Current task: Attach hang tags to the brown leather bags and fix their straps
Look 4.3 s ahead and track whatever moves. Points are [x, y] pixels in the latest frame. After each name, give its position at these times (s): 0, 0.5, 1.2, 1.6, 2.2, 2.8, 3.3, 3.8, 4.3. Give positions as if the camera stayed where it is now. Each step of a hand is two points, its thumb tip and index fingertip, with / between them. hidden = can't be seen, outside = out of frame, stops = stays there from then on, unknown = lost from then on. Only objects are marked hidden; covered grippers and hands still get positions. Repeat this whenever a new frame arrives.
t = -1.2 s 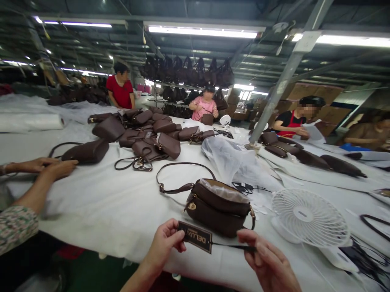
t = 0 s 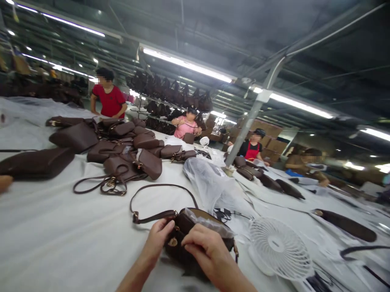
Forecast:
brown leather bag with strap: [201, 235] [200, 256] [198, 257] [200, 257] [199, 259] [199, 259] [200, 257] [210, 241] [207, 250]
black hang tag with cord: [196, 277] [202, 261] [194, 249] [188, 249] [175, 261] [169, 244] [172, 242] hidden hidden
left hand: [177, 222]/[179, 218] [183, 222]/[183, 222] [174, 220]/[177, 229] [178, 227]/[179, 226] [158, 248]/[160, 253] [167, 234]/[165, 235] [170, 234]/[164, 239] [162, 223]/[160, 229] [156, 216]/[156, 220]
right hand: [187, 245]/[181, 251] [191, 221]/[185, 228] [183, 218]/[178, 216] [181, 218]/[175, 211] [182, 224]/[176, 228] [174, 225]/[175, 230] [179, 215]/[179, 220] [171, 242]/[169, 243] [173, 238]/[173, 243]

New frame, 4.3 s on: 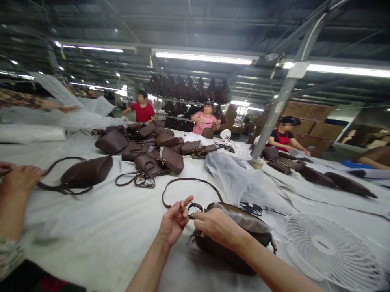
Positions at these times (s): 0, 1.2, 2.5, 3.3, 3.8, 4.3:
brown leather bag with strap: [233, 239] [239, 238] [230, 235] [252, 241] [247, 229] [232, 227]
black hang tag with cord: hidden hidden [210, 268] [228, 268] [217, 253] [208, 240]
left hand: [180, 204]/[181, 208] [184, 215]/[183, 197] [186, 192]/[191, 191] [222, 171]/[223, 172] [234, 182]/[230, 183] [210, 178]/[207, 182]
right hand: [198, 225]/[198, 230] [196, 215]/[193, 219] [231, 219]/[223, 214] [240, 178]/[236, 183] [280, 141]/[269, 147] [324, 122]/[312, 119]

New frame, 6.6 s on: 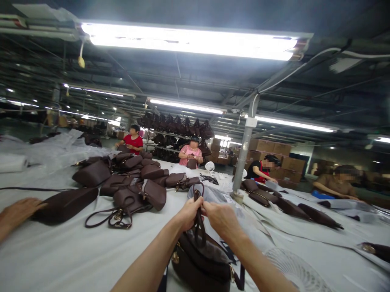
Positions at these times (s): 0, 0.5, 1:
left hand: [205, 196]/[202, 202] [176, 188]/[175, 192] [202, 191]/[197, 196]
right hand: [211, 209]/[207, 212] [226, 220]/[228, 228] [227, 223]/[220, 216]

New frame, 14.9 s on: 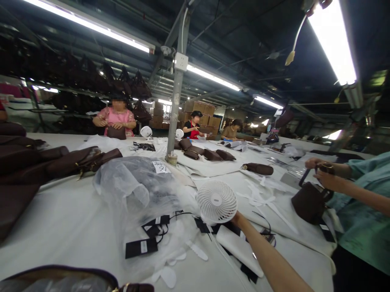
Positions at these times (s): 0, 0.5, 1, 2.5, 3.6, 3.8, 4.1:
right hand: [219, 198]/[218, 195] [218, 199]/[217, 195] [229, 219]/[227, 218] [188, 274]/[181, 273] [169, 271]/[174, 265] outside outside

